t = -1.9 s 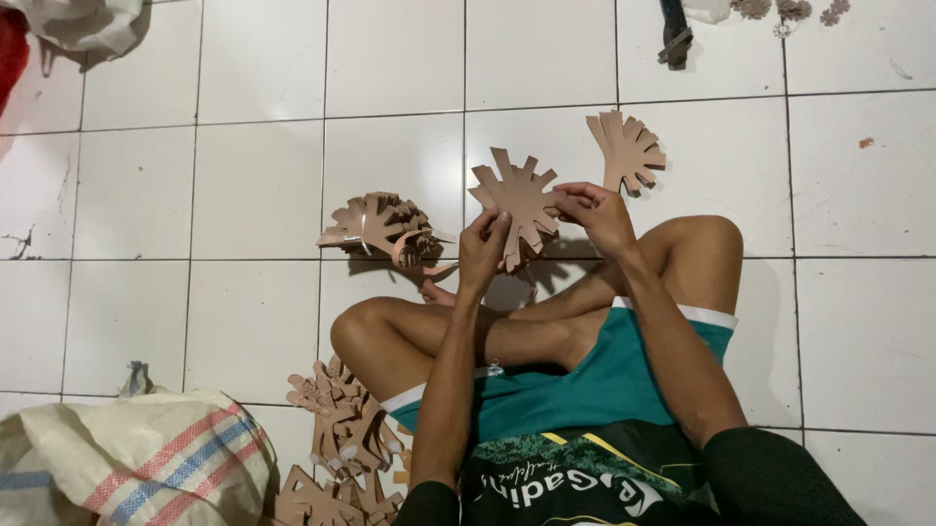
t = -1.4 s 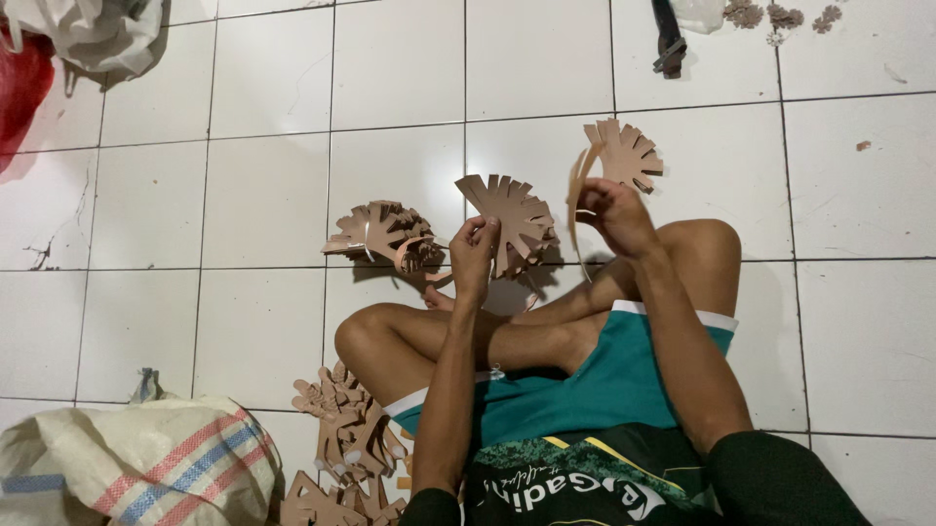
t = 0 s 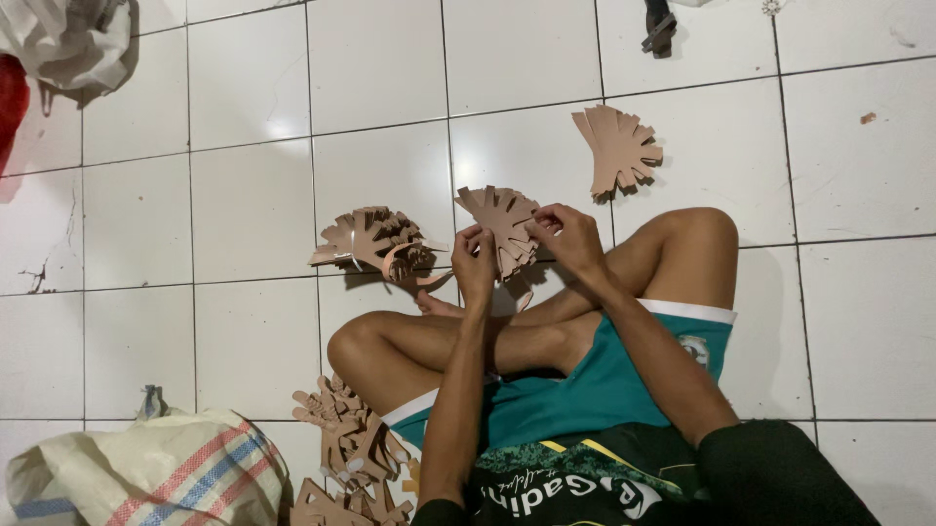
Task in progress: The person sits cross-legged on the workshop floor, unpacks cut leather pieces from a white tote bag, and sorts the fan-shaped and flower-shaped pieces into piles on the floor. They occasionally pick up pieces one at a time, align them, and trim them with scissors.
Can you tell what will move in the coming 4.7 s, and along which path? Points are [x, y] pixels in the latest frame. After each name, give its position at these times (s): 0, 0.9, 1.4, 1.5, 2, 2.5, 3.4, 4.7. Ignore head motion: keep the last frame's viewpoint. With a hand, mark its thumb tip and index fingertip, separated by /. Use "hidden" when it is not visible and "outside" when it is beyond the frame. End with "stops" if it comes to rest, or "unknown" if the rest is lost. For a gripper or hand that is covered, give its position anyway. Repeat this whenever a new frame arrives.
tan fan-shaped leather piece: [502, 224] [501, 215] [595, 156] [612, 139] [617, 146] [617, 146] hidden hidden
tan fan-shaped leather piece: hidden hidden [508, 223] [508, 223] [506, 228] [512, 218] [618, 144] hidden
tan fan-shaped leather piece: hidden hidden hidden hidden hidden hidden [511, 223] [530, 178]
left hand: [487, 230]/[481, 227] [489, 224]/[487, 220] [490, 223]/[476, 206] [478, 232]/[467, 219] [492, 248]/[488, 237] [493, 235]/[492, 235] [489, 241]/[487, 232] [491, 225]/[494, 225]
right hand: [529, 222]/[535, 211] [537, 207]/[532, 196] [625, 149]/[620, 136] [642, 138]/[639, 130] [534, 223]/[539, 207] [545, 217]/[542, 207] [649, 127]/[661, 114] [563, 179]/[558, 170]

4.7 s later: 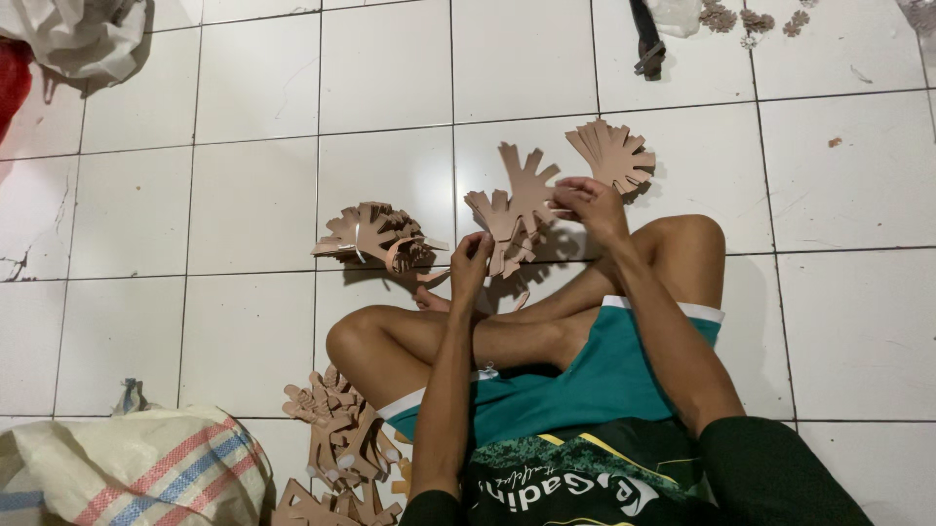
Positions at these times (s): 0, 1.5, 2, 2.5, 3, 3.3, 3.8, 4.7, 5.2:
tan fan-shaped leather piece: [528, 187] [618, 156] [618, 156] hidden hidden hidden hidden hidden hidden
tan fan-shaped leather piece: hidden [506, 227] [511, 225] [620, 147] [621, 151] [621, 151] [621, 151] [621, 151] hidden
tan fan-shaped leather piece: hidden hidden hidden [510, 227] [504, 230] [505, 228] [513, 216] [527, 198] [623, 150]
right hand: [560, 188]/[555, 180] [529, 213]/[527, 211] [533, 213]/[532, 205] [646, 129]/[653, 119] [528, 224]/[535, 205] [533, 214]/[537, 211] [531, 182]/[525, 180] [560, 189]/[558, 178] [662, 135]/[680, 122]

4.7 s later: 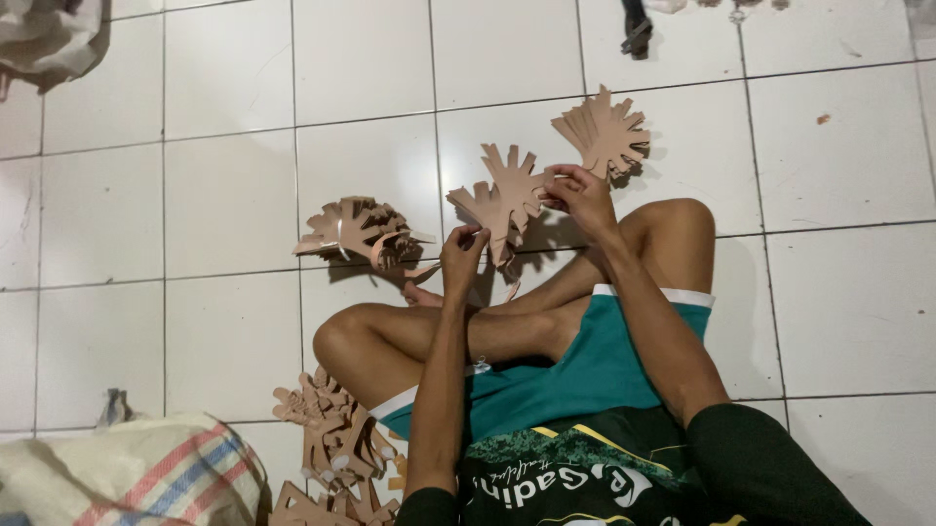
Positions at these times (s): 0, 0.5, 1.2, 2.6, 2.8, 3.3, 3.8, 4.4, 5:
stack of fan-shaped leather pieces: [487, 219] [487, 219] [487, 219] [487, 219] [493, 219] [480, 202] [464, 169] stops
bundle of fan-shaped leather pieces with pink ribbon: [352, 231] [352, 231] [352, 231] [352, 231] [352, 231] [352, 231] [354, 236] [379, 228] [359, 218]
tan fan-shaped leather piece: [513, 186] [609, 132] [609, 132] hidden hidden hidden hidden hidden hidden
tan fan-shaped leather piece: hidden [494, 215] [494, 215] [618, 110] [613, 125] [606, 129] stops
left hand: [489, 226]/[478, 224] [487, 229]/[477, 227] [487, 225]/[480, 226] [488, 230]/[476, 229] [487, 228]/[465, 217] [477, 208]/[467, 197] [345, 247]/[337, 237] [373, 250]/[363, 251] [394, 282]/[373, 266]
right hand: [547, 175]/[544, 164] [649, 115]/[667, 102] [529, 186]/[537, 181] [646, 114]/[649, 102] [640, 120]/[652, 105] [482, 205]/[513, 173] [457, 185]/[475, 164] [507, 210]/[512, 202] [437, 284]/[439, 276]

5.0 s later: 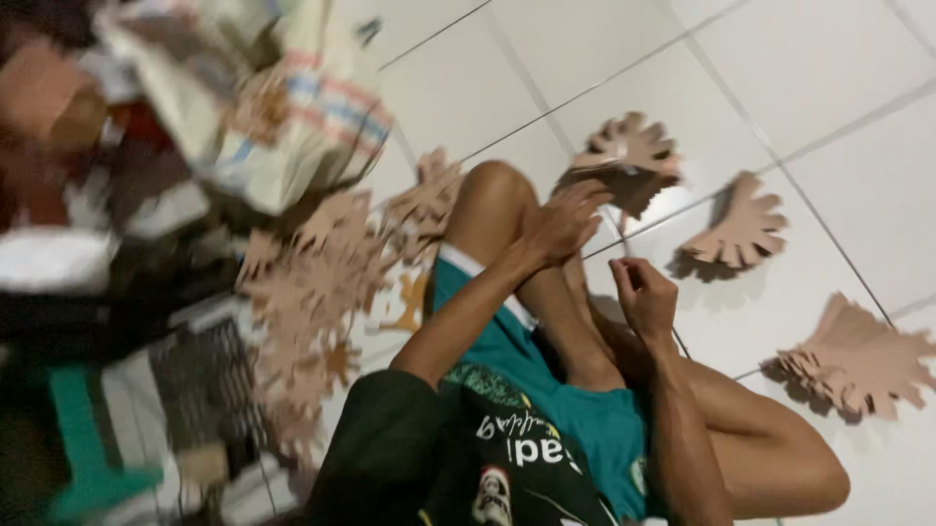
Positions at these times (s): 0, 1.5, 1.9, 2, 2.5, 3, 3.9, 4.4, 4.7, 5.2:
bundle of fan-shaped leather pieces with pink ribbon: [626, 158] [626, 158] [626, 158] [626, 158] [626, 158] [626, 158] [651, 234] [647, 268] [651, 269] [661, 268]
red-handled scissors: hidden hidden hidden hidden [613, 383] [657, 344] [673, 307] [644, 323] [646, 322] [654, 320]
thin white tie strip: hidden hidden hidden hidden hidden [620, 165] [661, 221] [642, 258] [645, 260] [609, 228]
left hand: [597, 222]/[604, 196] outside unknown
right hand: [615, 264]/[622, 261] outside outside [70, 333]/[37, 230] [596, 337]/[642, 309] [642, 352]/[682, 333] [661, 308]/[628, 311] [644, 324]/[600, 324] [644, 326]/[601, 325] [638, 317]/[609, 332]

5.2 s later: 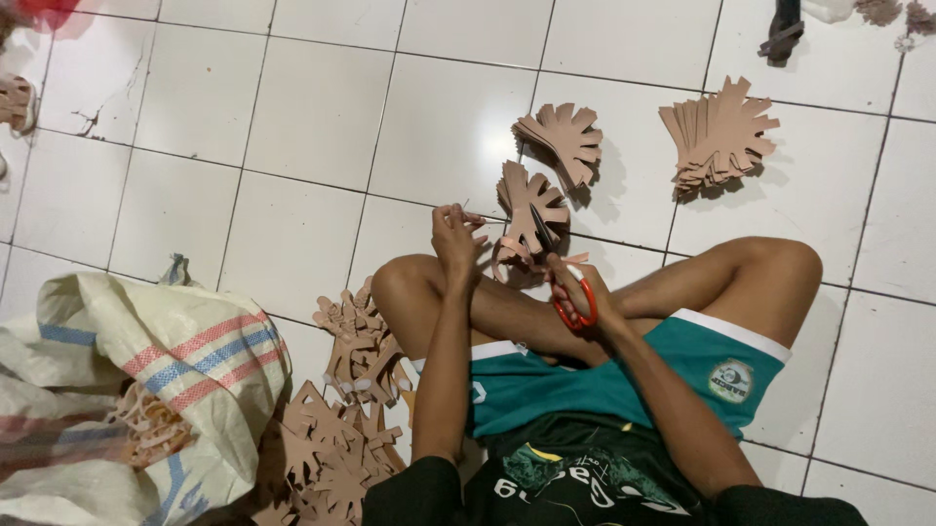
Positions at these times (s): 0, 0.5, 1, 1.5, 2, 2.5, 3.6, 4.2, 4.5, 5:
red-handled scissors: [556, 263] [561, 274] [639, 232] [647, 239] stops
thin white tie strip: [475, 216] [241, 145] [308, 217] stops
small bunch of fan-shaped leather pieces: hidden hidden hidden [532, 215] [540, 215] [671, 179] [642, 177] [612, 193] [593, 198] [550, 208]
left hand: [454, 204]/[460, 208] [263, 149]/[191, 135] [508, 214]/[510, 214] [515, 220]/[513, 217] [521, 226]/[514, 222] [524, 225]/[508, 216] [520, 225]/[512, 217] [526, 224]/[515, 217] [532, 235]/[512, 214] [539, 278]/[519, 212]
right hand: [554, 257]/[550, 286] [555, 257]/[554, 285] [605, 233]/[643, 214] [563, 223]/[573, 208] [578, 214]/[581, 207] [708, 202]/[711, 188] [681, 187]/[674, 177] [640, 204]/[633, 194] [623, 207]/[615, 198] [588, 215]/[580, 205]

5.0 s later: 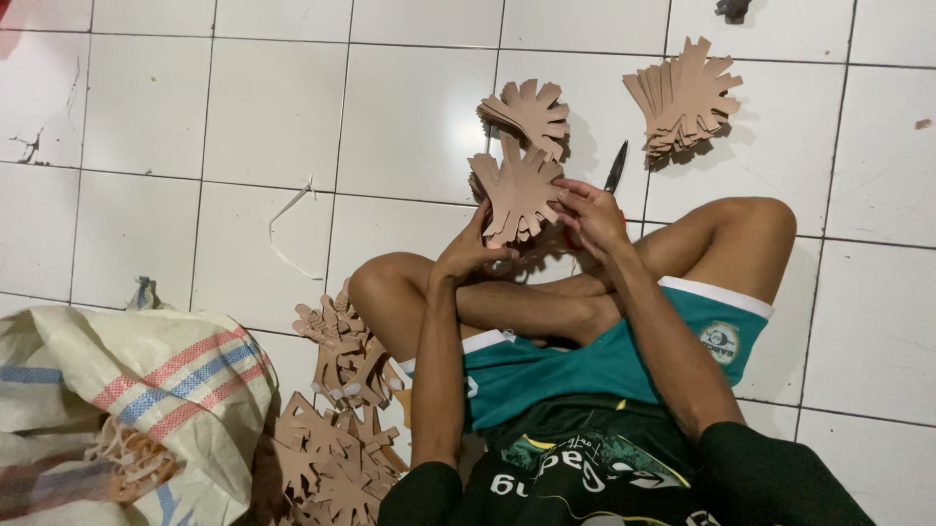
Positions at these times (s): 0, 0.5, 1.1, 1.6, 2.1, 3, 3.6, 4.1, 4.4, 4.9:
small bunch of fan-shaped leather pieces: [522, 187] [534, 183] [624, 108] [588, 128] [614, 192] [604, 202] [603, 202] [593, 205] [593, 205] [580, 201]
left hand: [519, 259]/[492, 194] [514, 262]/[491, 190] [503, 209]/[498, 215] [502, 210]/[496, 216] [503, 209]/[497, 212] [495, 214]/[496, 214] [498, 214]/[495, 215] stops
right hand: [561, 190]/[552, 181] [570, 187]/[560, 176] [658, 110]/[654, 96] [619, 114]/[614, 106] [642, 173]/[632, 165] [630, 174]/[620, 168] [630, 173]/[619, 167] [610, 186]/[613, 179] [608, 188]/[621, 178] [561, 126]/[585, 109]

